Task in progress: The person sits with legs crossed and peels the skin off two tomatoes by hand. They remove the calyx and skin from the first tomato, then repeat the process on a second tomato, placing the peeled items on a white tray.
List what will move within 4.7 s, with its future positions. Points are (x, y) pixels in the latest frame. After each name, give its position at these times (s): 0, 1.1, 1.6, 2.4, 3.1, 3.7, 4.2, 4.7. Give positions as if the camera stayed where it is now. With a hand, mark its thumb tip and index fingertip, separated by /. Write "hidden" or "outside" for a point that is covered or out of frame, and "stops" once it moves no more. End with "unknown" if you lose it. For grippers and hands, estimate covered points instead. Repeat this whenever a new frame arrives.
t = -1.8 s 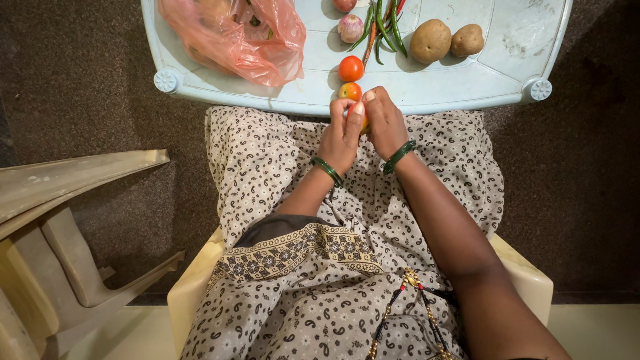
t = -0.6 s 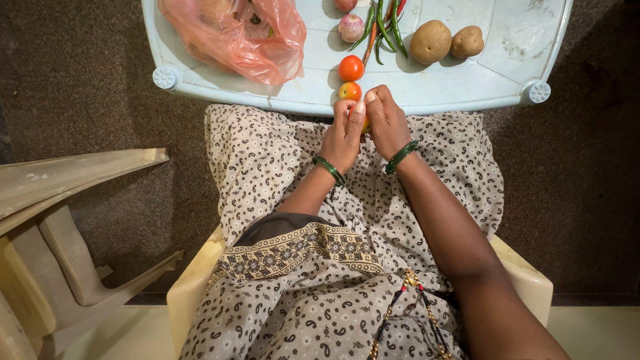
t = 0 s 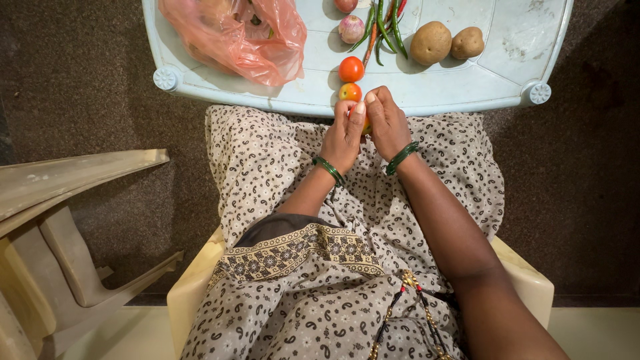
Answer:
red-orange tomato with yellow top: (361, 122) (352, 102) (356, 109) (350, 105) (352, 106) (351, 104) (351, 108) (356, 102)
left hand: (359, 109)/(355, 108) (333, 96)/(349, 100) (338, 95)/(355, 97) (333, 92)/(349, 95) (335, 95)/(348, 95) (350, 115)/(348, 88) (354, 119)/(345, 97) (359, 118)/(352, 93)
right hand: (372, 95)/(369, 104) (343, 113)/(360, 84) (348, 110)/(355, 88) (339, 125)/(354, 83) (345, 130)/(357, 84) (353, 116)/(369, 75) stops

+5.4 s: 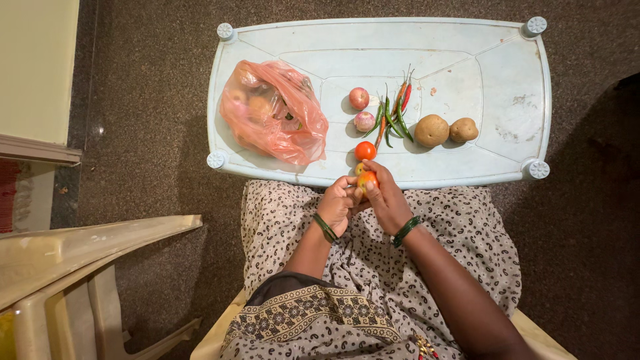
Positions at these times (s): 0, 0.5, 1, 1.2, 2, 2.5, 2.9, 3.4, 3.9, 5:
red-orange tomato with yellow top: (367, 181) (370, 185) (366, 184) (364, 184) (369, 187) (359, 185) (349, 195) hidden hidden (365, 188)
left hand: (361, 198)/(362, 180) (360, 188)/(362, 178) (362, 190)/(364, 178) (362, 190)/(362, 180) (360, 189)/(360, 182) (347, 179)/(357, 176) (342, 175)/(351, 171) (369, 186)/(373, 186) (335, 170)/(340, 171) (367, 186)/(367, 175)
right hand: (369, 182)/(368, 161) (375, 178)/(364, 167) (372, 178)/(362, 168) (366, 183)/(361, 168) (356, 196)/(364, 167) (352, 201)/(360, 165) (334, 215)/(351, 168) (371, 206)/(371, 164) (333, 231)/(344, 179) (387, 174)/(358, 177)

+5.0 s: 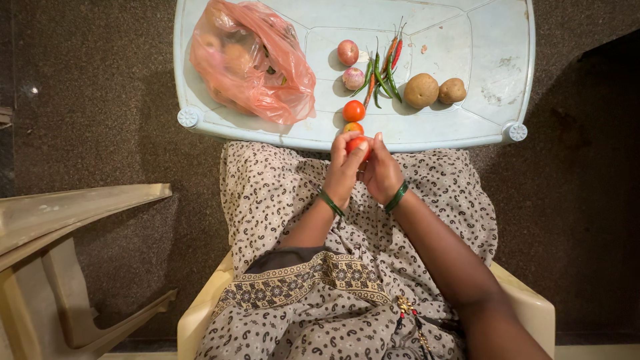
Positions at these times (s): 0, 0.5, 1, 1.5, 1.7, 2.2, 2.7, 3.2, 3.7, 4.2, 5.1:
red-orange tomato with yellow top: (359, 149) (389, 149) (377, 146) (377, 148) (377, 148) (383, 139) (397, 98) (381, 85) (375, 86) (377, 92) (384, 85)
left hand: (363, 147)/(361, 136) (373, 148)/(381, 138) (400, 181)/(409, 163) (427, 311)/(432, 271) (422, 327)/(425, 286) (419, 308)/(423, 276) (444, 180)/(442, 173) (361, 90)/(364, 88) (364, 84)/(368, 78) (378, 99)/(372, 89) (376, 91)/(371, 85)
right hand: (381, 134)/(351, 139) (403, 127)/(389, 133) (384, 128)/(376, 132) (382, 126)/(375, 130) (383, 126)/(376, 131) (390, 118)/(383, 120) (411, 86)/(402, 81) (381, 83)/(382, 67) (373, 96)/(380, 64) (387, 86)/(380, 63) (402, 78)/(384, 63)

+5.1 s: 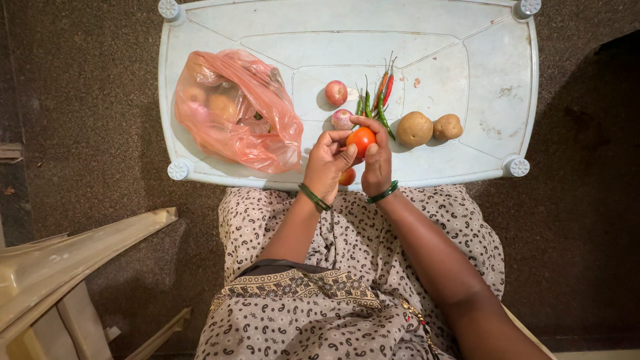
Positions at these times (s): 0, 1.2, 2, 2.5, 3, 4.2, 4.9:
left hand: (353, 146)/(350, 134) (364, 152)/(350, 120) (370, 156)/(348, 131) (356, 144)/(350, 129) (358, 151)/(358, 132) (358, 150)/(362, 132) (365, 155)/(347, 132)
right hand: (375, 146)/(359, 119) (389, 135)/(360, 117) (379, 153)/(351, 130) (367, 163)/(346, 138) (389, 148)/(356, 141) (381, 150)/(362, 127) (356, 166)/(352, 128)

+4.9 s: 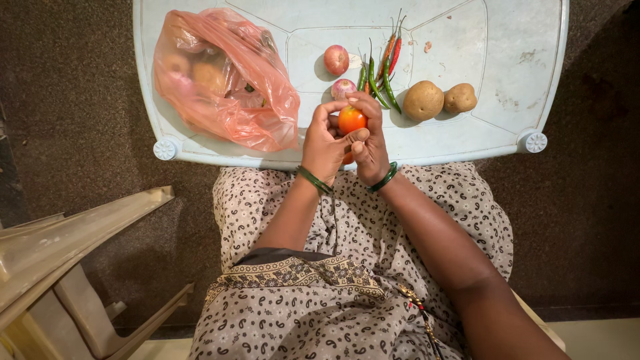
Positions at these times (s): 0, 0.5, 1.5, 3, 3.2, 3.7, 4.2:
red-orange tomato with yellow top: (353, 120) (363, 116) (349, 119) (354, 117) (355, 115) (363, 105) (331, 150)
left hand: (366, 132)/(347, 107) (359, 124)/(352, 103) (365, 128)/(341, 106) (361, 128)/(342, 109) (360, 121)/(345, 107) (320, 100)/(317, 92) (319, 100)/(322, 98)
right hand: (357, 146)/(352, 101) (377, 130)/(363, 94) (355, 145)/(350, 100) (355, 142)/(359, 96) (362, 133)/(357, 98) (348, 119)/(370, 97) (321, 157)/(323, 134)

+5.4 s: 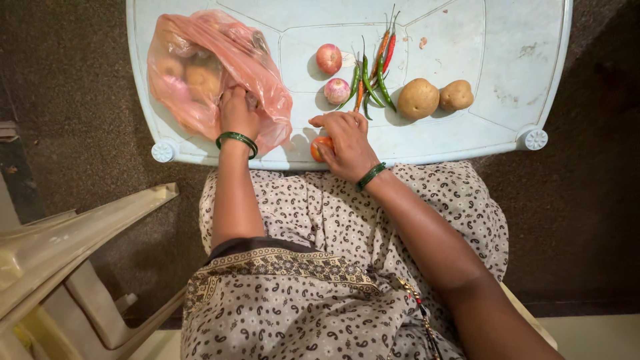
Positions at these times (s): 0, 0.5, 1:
left hand: (250, 101)/(248, 91) (238, 94)/(214, 60) (211, 73)/(207, 64)

